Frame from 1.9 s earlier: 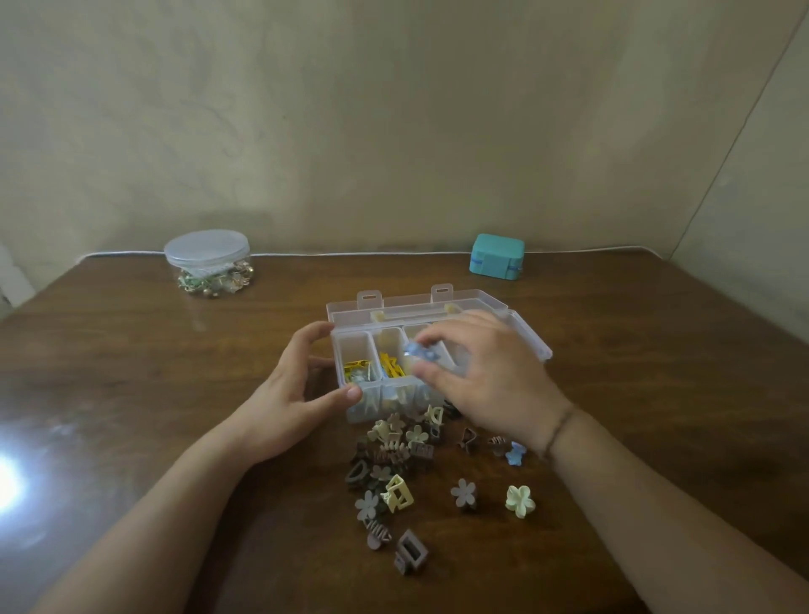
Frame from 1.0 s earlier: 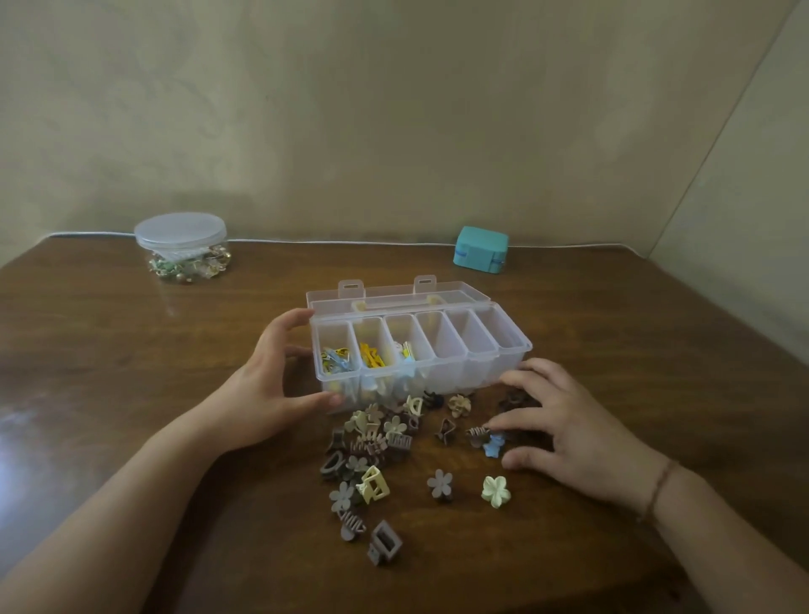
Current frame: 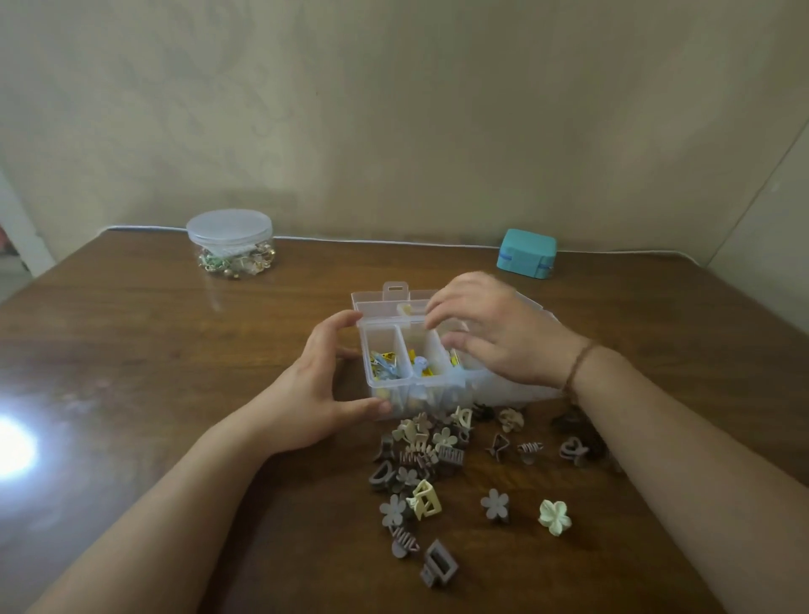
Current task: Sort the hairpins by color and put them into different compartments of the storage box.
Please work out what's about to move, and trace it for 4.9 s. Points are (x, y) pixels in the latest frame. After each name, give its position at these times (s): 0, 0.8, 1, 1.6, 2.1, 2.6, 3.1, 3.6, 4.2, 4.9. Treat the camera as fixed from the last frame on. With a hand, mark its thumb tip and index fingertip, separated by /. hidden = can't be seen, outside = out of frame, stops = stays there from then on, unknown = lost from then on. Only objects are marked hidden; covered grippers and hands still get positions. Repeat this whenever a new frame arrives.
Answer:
lavender star snap clip: hidden (614, 421) (616, 415) (624, 398) (463, 334) (407, 364) stops
left hand: (393, 411)/(364, 309) (390, 407)/(367, 311) (389, 406)/(367, 313) (390, 404)/(366, 311) (393, 402)/(367, 309) (394, 402)/(367, 305) (347, 432)/(350, 309) (368, 409)/(348, 303) (362, 409)/(353, 315) (329, 331)/(345, 332)
right hand: (440, 333)/(427, 327) (626, 476)/(606, 425) (614, 450)/(591, 412) (621, 401)/(604, 385) (462, 339)/(417, 306) (483, 331)/(448, 276) (534, 403)/(521, 400) (514, 448)/(500, 431) (493, 472)/(468, 426) (458, 397)/(452, 387)

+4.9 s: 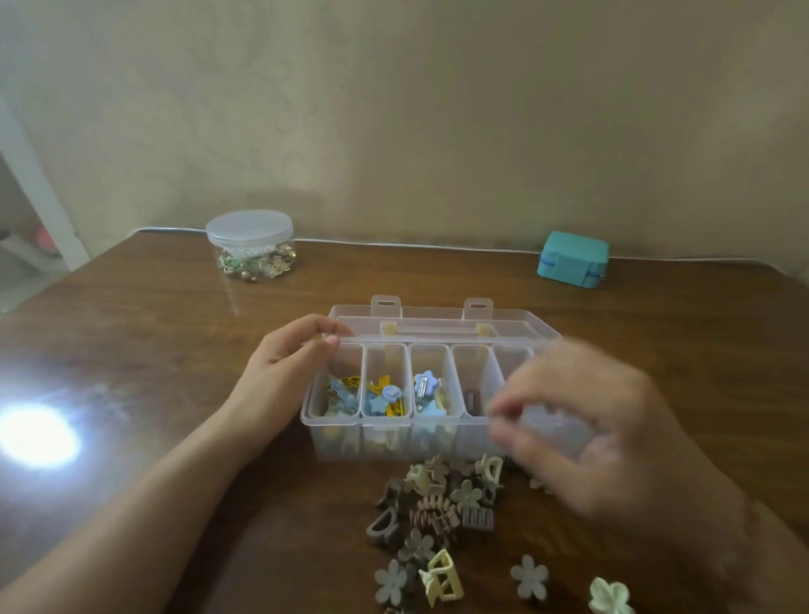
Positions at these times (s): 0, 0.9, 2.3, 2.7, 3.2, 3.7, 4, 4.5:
pale olive flower claw clip: (468, 494) (465, 498) (472, 408) (472, 408) (472, 408) (472, 408) (472, 408) hidden
right hand: (482, 435)/(476, 421) (468, 525)/(450, 498) (504, 452)/(490, 440) (495, 536)/(482, 500) (481, 427)/(467, 409) (459, 492)/(452, 470) (473, 496)/(453, 484) (478, 434)/(466, 414)

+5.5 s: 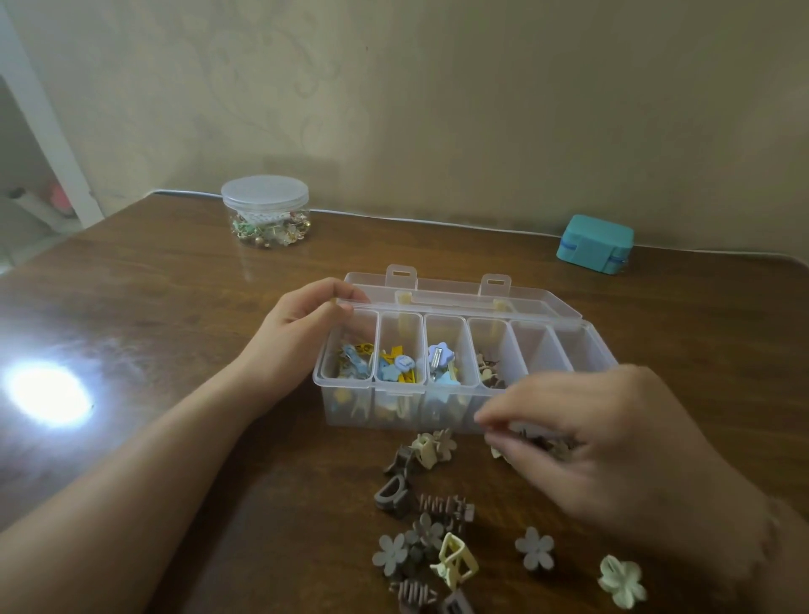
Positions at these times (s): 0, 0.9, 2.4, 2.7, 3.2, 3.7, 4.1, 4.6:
brown wavy claw clip: (439, 505) (439, 505) hidden (483, 436) (490, 369) stops
gray flower claw clip: (427, 532) (427, 532) (427, 532) (430, 478) (430, 491) (473, 442) (488, 336) (488, 336)
beige flower claw clip: (442, 444) (442, 444) (442, 444) (442, 444) (442, 444) (442, 444) (442, 444) (448, 462)
left hand: (346, 307)/(374, 307) (347, 308)/(373, 309) (347, 308)/(375, 308) (348, 309)/(374, 310) (347, 308)/(374, 309) (349, 308)/(375, 311) (347, 308)/(373, 309) (340, 306)/(355, 294)
right hand: (489, 446)/(472, 429) (516, 384)/(497, 361) (451, 515)/(411, 525) (486, 441)/(464, 432) (490, 434)/(465, 405) (489, 447)/(472, 443) (529, 320)/(524, 312) (456, 472)/(435, 468)

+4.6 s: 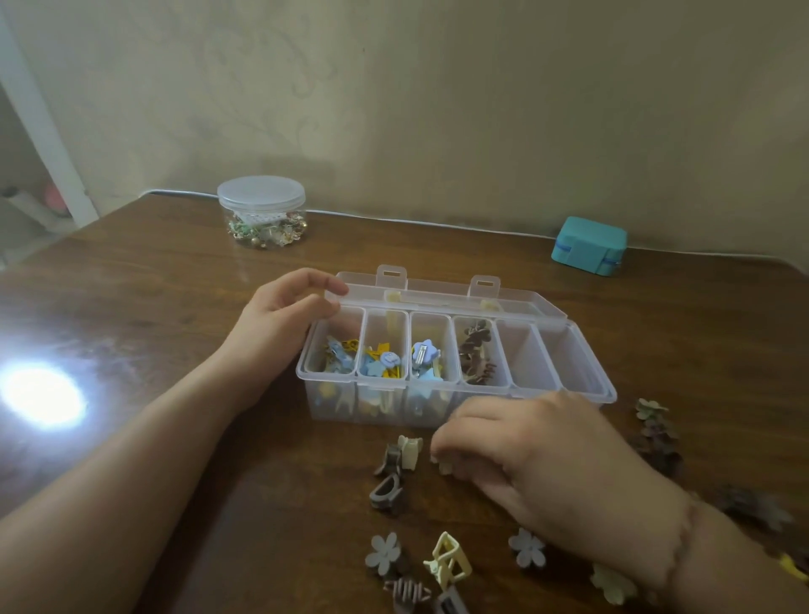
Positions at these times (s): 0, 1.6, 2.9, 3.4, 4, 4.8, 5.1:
clear compartment storage box: (453, 357) (427, 353) stops
light blue hairpin: (339, 356) (312, 348) stops
light blue hairpin with round ornament: (383, 363) (358, 359) stops
lavender star snap clip: (425, 352) (402, 348) stops
brown wavy claw clip: (475, 365) (452, 366) stops
gray flower claw clip: (477, 334) (455, 332) stops
gray rectangular claw clip: (449, 601) (449, 601) (502, 401) hidden hidden hidden hidden
brown striped claw clip: (407, 592) (407, 592) (407, 592) (407, 599) (450, 489) (495, 375) hidden
gray flower claw clip: (383, 553) (383, 553) (383, 553) (383, 553) (383, 553) (508, 326) hidden
left hand: (336, 307)/(351, 294) (308, 303)/(329, 280) stops
right hand: (450, 471)/(429, 467) (470, 504)/(450, 470) (489, 436)/(489, 397) (382, 596)/(399, 568) (475, 384)/(484, 371) (520, 331)/(518, 317) (415, 466)/(388, 448)

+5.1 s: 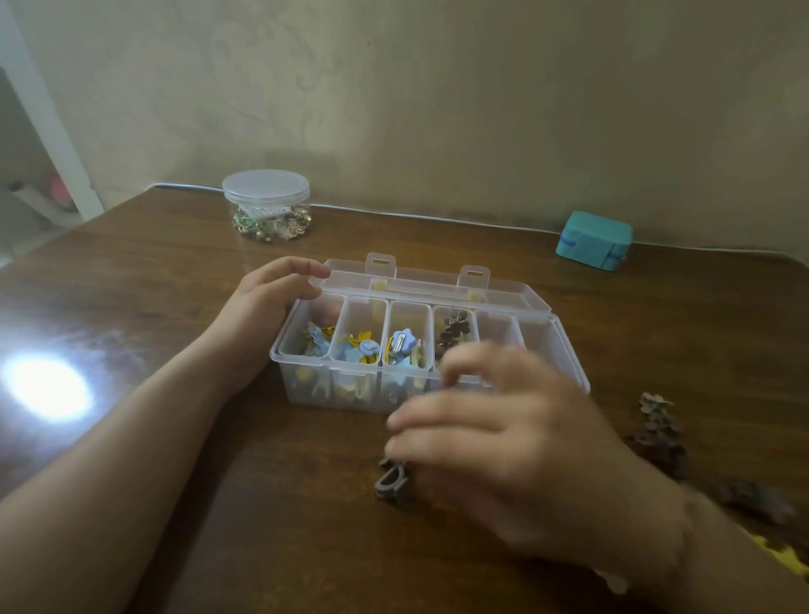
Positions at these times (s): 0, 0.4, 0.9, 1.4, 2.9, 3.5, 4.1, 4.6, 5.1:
gray D-shaped claw clip: (392, 480) (396, 522) hidden hidden hidden hidden hidden hidden hidden
dark gray claw clip: (396, 450) (396, 450) (396, 450) (403, 477) hidden hidden hidden hidden hidden
left hand: (313, 295)/(333, 273) (314, 295)/(334, 273) (315, 295)/(333, 274) (314, 295)/(335, 274) (306, 289)/(330, 259) (307, 289)/(329, 258) (308, 292)/(330, 261) (318, 297)/(343, 268) (324, 302)/(350, 275)
right hand: (420, 455)/(394, 437) (412, 510)/(399, 527) (480, 392)/(473, 368) (420, 453)/(415, 466) (621, 385)/(618, 372) (584, 339)/(565, 297) (643, 393)/(626, 374) (612, 316)/(598, 301) (757, 586)/(738, 546)

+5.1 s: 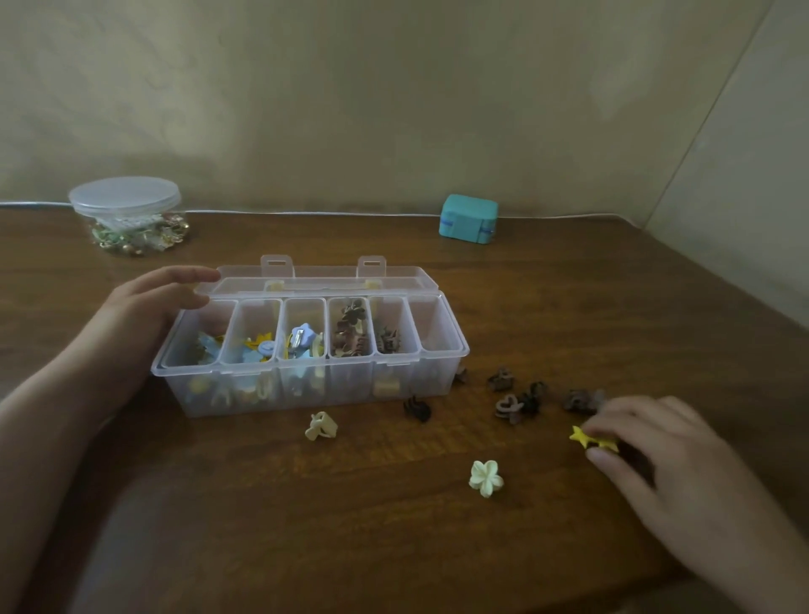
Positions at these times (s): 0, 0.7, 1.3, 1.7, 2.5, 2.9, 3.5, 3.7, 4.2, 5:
yellow double-star hairpin: (593, 439) (272, 306) (254, 349) stops
dark brown hairpin: (632, 438) (632, 438) (632, 438) (508, 319) hidden hidden hidden hidden hidden hidden
dark brown decorated hair clip: (583, 401) (583, 401) (583, 401) (582, 401) (580, 401) (449, 313) hidden hidden hidden hidden
small dark brown claw clip: (501, 379) (501, 379) (501, 379) (501, 379) (501, 379) (501, 379) (501, 379) (501, 379) (475, 297) hidden
small dark claw clip: (537, 390) (537, 390) (537, 390) (537, 390) (537, 390) (537, 390) (537, 390) (537, 390) (537, 390) (517, 304)
right hand: (586, 463)/(570, 437) (242, 315)/(246, 289) (600, 445)/(590, 430) (490, 339)/(482, 304) (572, 411)/(557, 390) (455, 316)/(440, 297) (467, 282)/(461, 264) (451, 291)/(437, 283) (471, 303)/(468, 292) (509, 320)/(497, 298)

